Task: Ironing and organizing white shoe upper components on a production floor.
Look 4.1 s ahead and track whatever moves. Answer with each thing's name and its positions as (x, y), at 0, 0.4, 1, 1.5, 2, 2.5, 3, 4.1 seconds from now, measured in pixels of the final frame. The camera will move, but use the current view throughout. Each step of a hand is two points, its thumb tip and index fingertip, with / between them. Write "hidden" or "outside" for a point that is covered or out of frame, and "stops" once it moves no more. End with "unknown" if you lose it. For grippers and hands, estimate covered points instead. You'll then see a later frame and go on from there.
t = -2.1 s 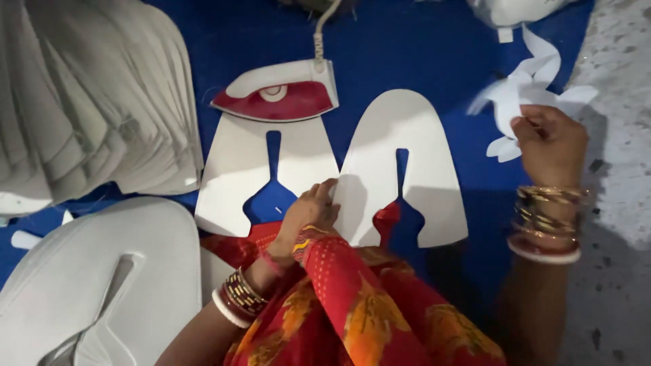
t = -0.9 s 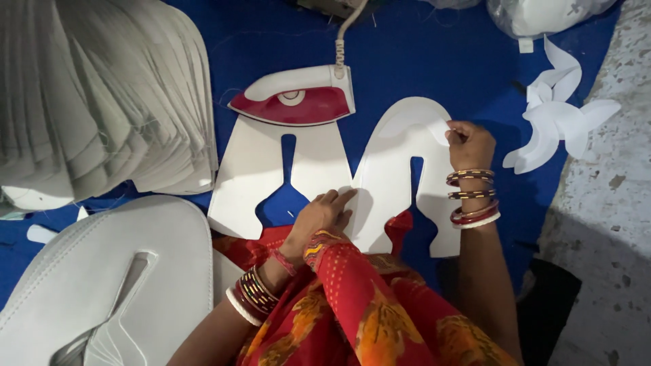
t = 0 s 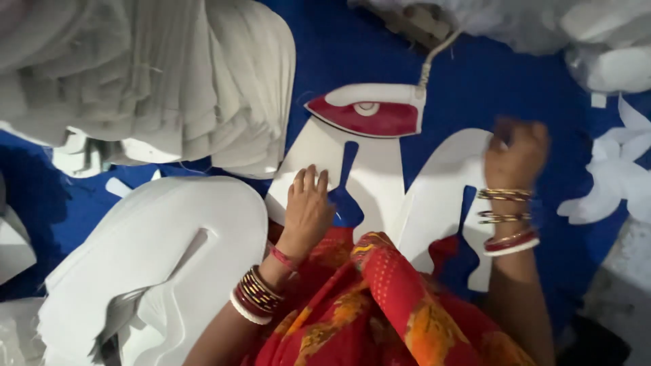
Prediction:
red and white electric iron: (368, 111) (353, 110) (346, 114) (372, 108) (371, 121) (341, 135) (339, 128) (366, 125)
white U-shaped shoe upper: (341, 175) (341, 175) (341, 175) (341, 175) (341, 175) (341, 175) (341, 175) (332, 157)
left hand: (331, 207)/(325, 173) (328, 216)/(313, 174) (331, 214)/(314, 173) (331, 211)/(315, 170) (330, 210)/(315, 171) (330, 213)/(314, 173) (329, 211)/(314, 172) (311, 183)/(310, 168)
right hand: (501, 137)/(500, 129) (327, 83)/(351, 89) (306, 102)/(345, 99) (343, 84)/(382, 100) (342, 98)/(381, 106) (310, 125)/(347, 119) (305, 116)/(346, 113) (337, 109)/(372, 110)

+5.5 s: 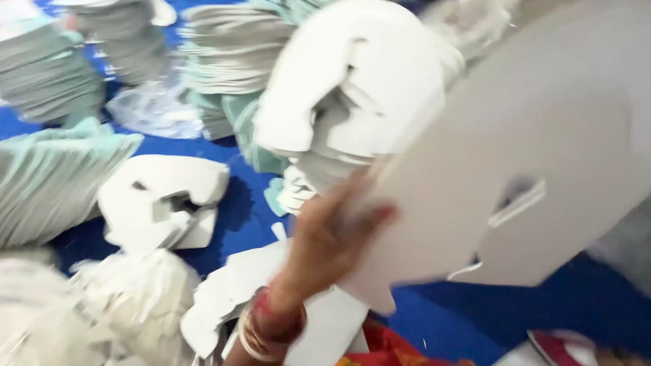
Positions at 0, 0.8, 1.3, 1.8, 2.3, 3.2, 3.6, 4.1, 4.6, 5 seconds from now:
white U-shaped shoe upper: (509, 163) (301, 313) (310, 306) hidden hidden (323, 287) stops
white U-shaped shoe upper: hidden hidden hidden (562, 282) (484, 316) (470, 296) stops
left hand: (385, 210)/(375, 170) (293, 263)/(270, 232) (302, 286)/(289, 246) (423, 279)/(415, 248) (431, 294)/(432, 276) (440, 334)/(445, 286) (452, 319)/(445, 270) (471, 301)/(468, 263) (473, 302)/(469, 262) (482, 307)/(477, 266)

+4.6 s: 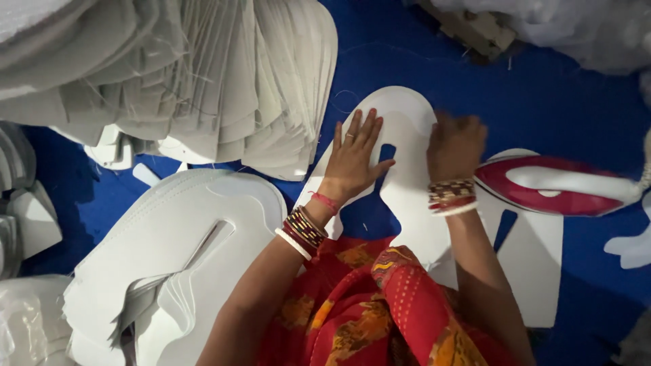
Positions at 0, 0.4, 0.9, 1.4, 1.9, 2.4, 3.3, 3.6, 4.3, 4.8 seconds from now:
red and white electric iron: (554, 185) (542, 182) (536, 173) (514, 189) (570, 183) (545, 176) (528, 178) (555, 180) (532, 188) (523, 193)
left hand: (392, 162)/(379, 116) (401, 168)/(388, 120) (451, 270)/(461, 222) (451, 271)/(461, 225) (450, 268)/(461, 224) (449, 271)/(460, 226) (450, 270)/(460, 226) (449, 269)/(459, 224) (451, 270)/(461, 225) (420, 255)/(434, 228)
right hand: (440, 126)/(443, 112) (569, 161)/(588, 164) (546, 148)/(560, 160) (521, 162)/(538, 173) (590, 149)/(600, 172) (562, 146)/(580, 170) (538, 153)/(553, 164) (576, 147)/(590, 170) (544, 162)/(562, 184) (518, 159)/(539, 170)

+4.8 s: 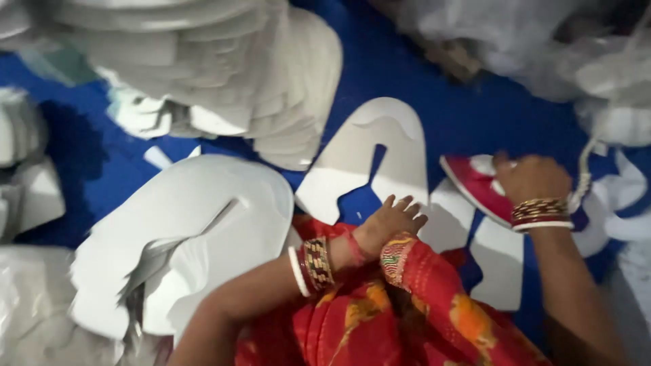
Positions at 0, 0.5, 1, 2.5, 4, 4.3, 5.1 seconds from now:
red and white electric iron: (493, 185) (392, 123) (405, 115) stops
white U-shaped shoe upper: (478, 232) (217, 237) (220, 251) (245, 264) (144, 267) (157, 247) (186, 241)
left hand: (411, 236)/(423, 213) (195, 193)/(163, 169) (189, 225)/(153, 196) (89, 335)/(95, 298) unknown
right hand: (489, 155)/(505, 167) (383, 95)/(406, 115) (318, 204)/(324, 202) (551, 5)/(546, 16) outside outside (491, 101)/(495, 88)

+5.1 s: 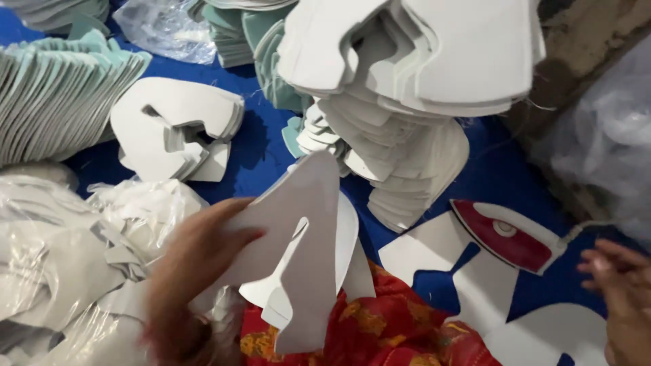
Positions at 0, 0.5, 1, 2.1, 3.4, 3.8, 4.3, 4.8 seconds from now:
white U-shaped shoe upper: (290, 239) (302, 218) stops
thin white crescent toe piece: hidden hidden hidden outside outside (607, 327) (593, 317) (590, 313)
right hand: (599, 252)/(607, 243) outside outside outside outside (620, 355)/(627, 352) (614, 349)/(619, 344) (617, 347)/(621, 344)

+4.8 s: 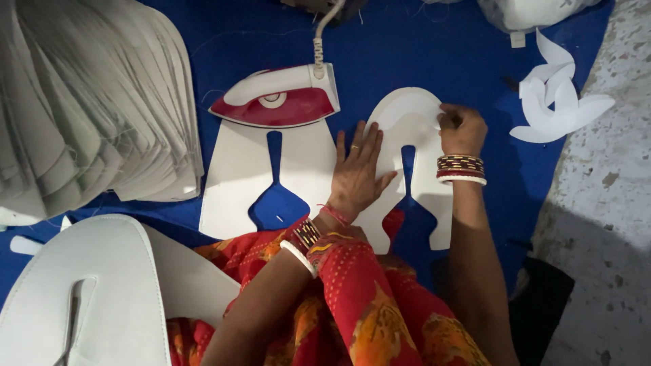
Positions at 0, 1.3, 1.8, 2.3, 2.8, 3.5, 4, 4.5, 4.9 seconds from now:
red and white electric iron: (278, 98) (278, 98) (271, 103) (259, 118) (309, 106) (284, 95) (255, 115) (255, 111) (285, 90)
thin white crescent toe piece: (409, 104) hidden (392, 115) stops
left hand: (395, 173)/(380, 132) (329, 193)/(306, 152) (280, 198)/(253, 165) stops
right hand: (442, 114)/(443, 108) (376, 86)/(376, 81) (224, 95)/(266, 78) (216, 114)/(255, 89) (271, 87)/(318, 91) (237, 76)/(285, 72) (214, 105)/(259, 93) (217, 105)/(259, 87) (242, 76)/(291, 73)

